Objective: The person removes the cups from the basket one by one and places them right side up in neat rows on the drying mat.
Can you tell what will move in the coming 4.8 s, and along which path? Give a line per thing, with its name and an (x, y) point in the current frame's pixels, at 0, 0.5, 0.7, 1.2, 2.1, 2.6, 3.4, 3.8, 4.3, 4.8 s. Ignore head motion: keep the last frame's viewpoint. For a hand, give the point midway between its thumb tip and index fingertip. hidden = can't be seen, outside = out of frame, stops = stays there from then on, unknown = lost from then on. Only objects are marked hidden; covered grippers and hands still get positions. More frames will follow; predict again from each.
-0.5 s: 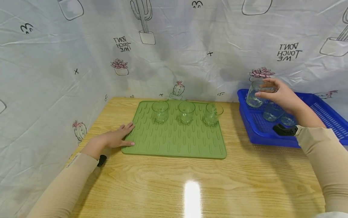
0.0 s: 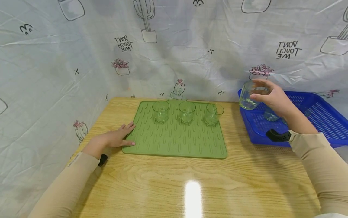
clear glass cup: (252, 95) (241, 97) (238, 95) (227, 98) (195, 114) (182, 119) (167, 125) (160, 129) (157, 131) (157, 131)
right hand: (250, 86) (238, 91) (234, 90) (221, 92) (190, 111) (176, 117) (161, 125) (154, 127) stops

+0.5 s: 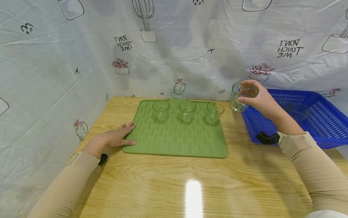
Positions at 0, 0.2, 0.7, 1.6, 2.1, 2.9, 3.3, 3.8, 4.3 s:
clear glass cup: (242, 97) (238, 95) (228, 98) (195, 114) (182, 119) (167, 126) (160, 130) (157, 131) (158, 131)
right hand: (238, 91) (235, 90) (222, 92) (190, 112) (176, 117) (161, 126) (154, 127) stops

